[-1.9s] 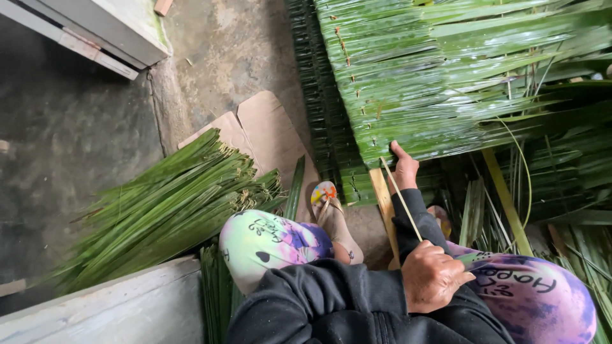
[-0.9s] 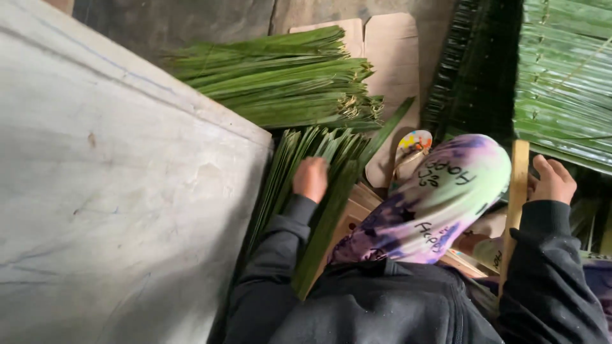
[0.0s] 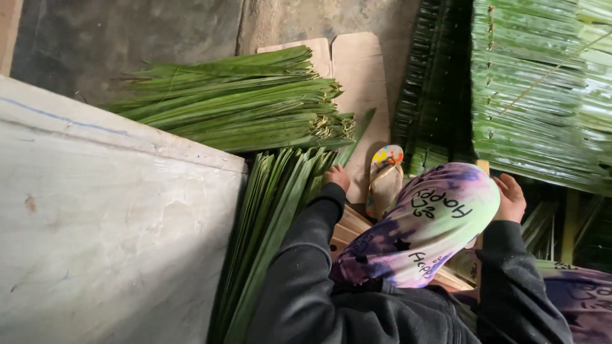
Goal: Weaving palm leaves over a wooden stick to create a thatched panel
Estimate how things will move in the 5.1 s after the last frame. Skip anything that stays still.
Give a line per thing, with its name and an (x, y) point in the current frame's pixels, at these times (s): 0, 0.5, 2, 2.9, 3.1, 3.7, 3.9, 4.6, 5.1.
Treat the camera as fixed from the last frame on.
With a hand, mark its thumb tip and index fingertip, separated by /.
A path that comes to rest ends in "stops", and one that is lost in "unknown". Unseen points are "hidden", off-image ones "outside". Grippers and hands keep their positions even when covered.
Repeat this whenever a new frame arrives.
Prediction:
long green palm leaves held as a bunch: (346, 153) (313, 52) (300, 210) (303, 217) (307, 213) (262, 206) (223, 193) (243, 198) (234, 194)
left hand: (345, 165)/(338, 167) (305, 79)/(301, 55) (305, 234)/(291, 222) (301, 233)/(292, 229) (310, 232)/(295, 223) (258, 230)/(251, 211) (218, 214)/(204, 191) (231, 214)/(225, 197) (237, 218)/(227, 202)
right hand: (492, 184)/(504, 175) (485, 169)/(497, 158) (355, 153)/(365, 124) (355, 161)/(364, 131) (354, 163)/(363, 133) (350, 166)/(359, 135) stops

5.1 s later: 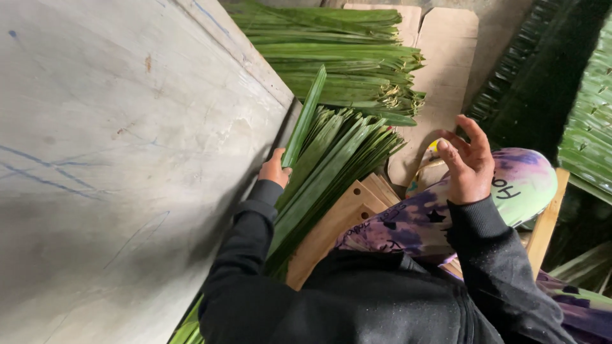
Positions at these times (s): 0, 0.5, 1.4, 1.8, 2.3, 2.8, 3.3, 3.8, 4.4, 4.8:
long green palm leaves held as a bunch: (298, 143) (309, 151) (310, 150) (329, 160) (323, 162) (326, 161) (327, 159) (394, 75) outside (546, 168)
left hand: (289, 169)/(283, 151) (298, 171)/(288, 158) (292, 167)/(292, 162) (320, 175)/(319, 169) (330, 183)/(316, 168) (330, 182)/(318, 170) (321, 178)/(320, 170) (356, 113)/(363, 102) outside outside
right hand: (438, 143)/(464, 118) (437, 144)/(464, 120) (439, 145)/(467, 120) (441, 148)/(469, 123) (440, 151)/(469, 125) (542, 209)/(537, 184) outside (599, 239)/(605, 233) (583, 241)/(581, 243) (548, 218)/(536, 222)

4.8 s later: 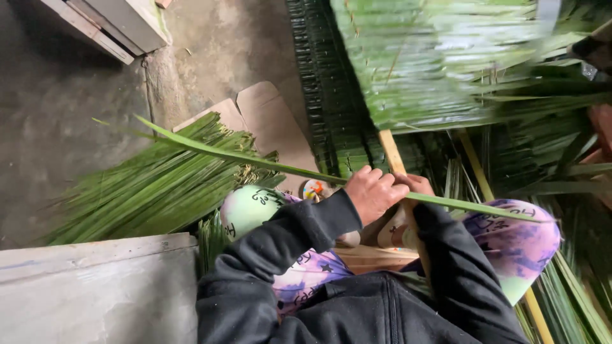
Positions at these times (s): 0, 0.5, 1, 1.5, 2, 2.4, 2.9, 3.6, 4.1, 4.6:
long green palm leaves held as a bunch: (330, 179) (386, 168) (377, 176) (382, 175) (381, 177) (352, 176) (356, 171) stops
left hand: (396, 186)/(397, 185) (371, 181)/(380, 162) (369, 178)/(379, 154) (376, 176)/(384, 158) (378, 178)/(383, 163) (360, 170)/(362, 161) (363, 163)/(363, 155) stops
right hand: (396, 174)/(395, 180) (395, 187)/(406, 175) (410, 179)/(415, 174) (409, 178)/(412, 173) (406, 172)/(412, 171) (422, 162)/(429, 174) (421, 149)/(427, 158) (388, 154)/(395, 164) (389, 154)/(398, 163) (391, 152)/(399, 163)

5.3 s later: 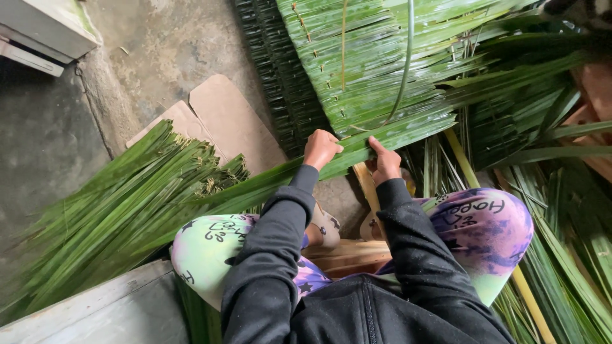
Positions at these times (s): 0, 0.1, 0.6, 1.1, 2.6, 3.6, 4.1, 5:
long green palm leaves held as a bunch: (341, 158) (342, 157) (342, 158) (341, 158) (352, 153) (384, 144) (401, 133) (413, 117)
left hand: (340, 151)/(337, 144) (340, 151)/(337, 144) (339, 152)/(337, 144) (339, 151)/(337, 143) (345, 152)/(330, 158) (356, 142)/(347, 142) stops
right hand: (369, 137)/(379, 147) (365, 137)/(375, 146) (363, 137)/(374, 145) (362, 138)/(372, 143) (364, 140)/(376, 149) (366, 140)/(376, 152) (411, 113)/(421, 127) (400, 113)/(411, 106)

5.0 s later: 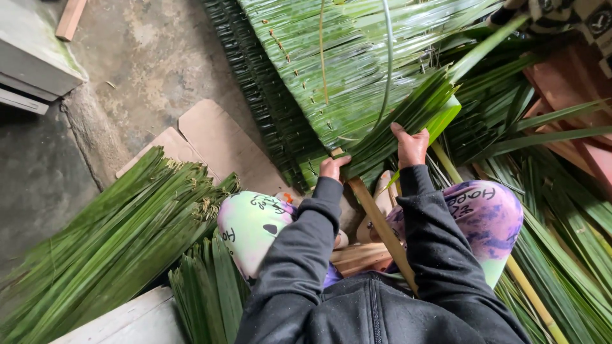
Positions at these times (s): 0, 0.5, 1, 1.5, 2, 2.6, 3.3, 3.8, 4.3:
long green palm leaves held as a bunch: (402, 124) (412, 115) (407, 141) (394, 148) (389, 134) (389, 132) (393, 129) (402, 124) (403, 119)
thin flexible stitching strip: (390, 59) (390, 59) (390, 59) (390, 59) (390, 59) (390, 59) (390, 59) (400, 32) (296, 48)
left hand: (349, 155)/(342, 154) (352, 154)/(341, 154) (349, 152)/(345, 156) (335, 152)/(340, 161) (336, 134)/(329, 140) (341, 136)/(331, 142) (347, 136)/(334, 139) (331, 102)/(323, 94) (325, 86)/(323, 86)
right hand: (390, 120)/(400, 113) (392, 127)/(403, 117) (402, 124)/(414, 138) (401, 128)/(407, 146) (395, 114)/(400, 128) (389, 111)/(397, 124) (354, 130)/(363, 140) stops

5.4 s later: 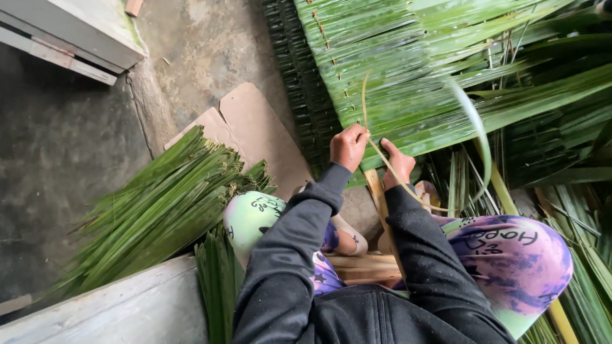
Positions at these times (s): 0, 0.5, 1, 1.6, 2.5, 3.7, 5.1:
long green palm leaves held as a bunch: (435, 137) (432, 137) (433, 138) (437, 139) (433, 139) (436, 142) (450, 133)
thin flexible stitching strip: (435, 207) (414, 222) (425, 247) (415, 115) (434, 167) (437, 187) (400, 109)
left hand: (368, 137)/(365, 137) (369, 144)/(366, 145) (367, 147)/(364, 147) (363, 186)/(364, 188) (359, 170)/(363, 170) (354, 168)/(359, 164) (271, 35)/(267, 40)

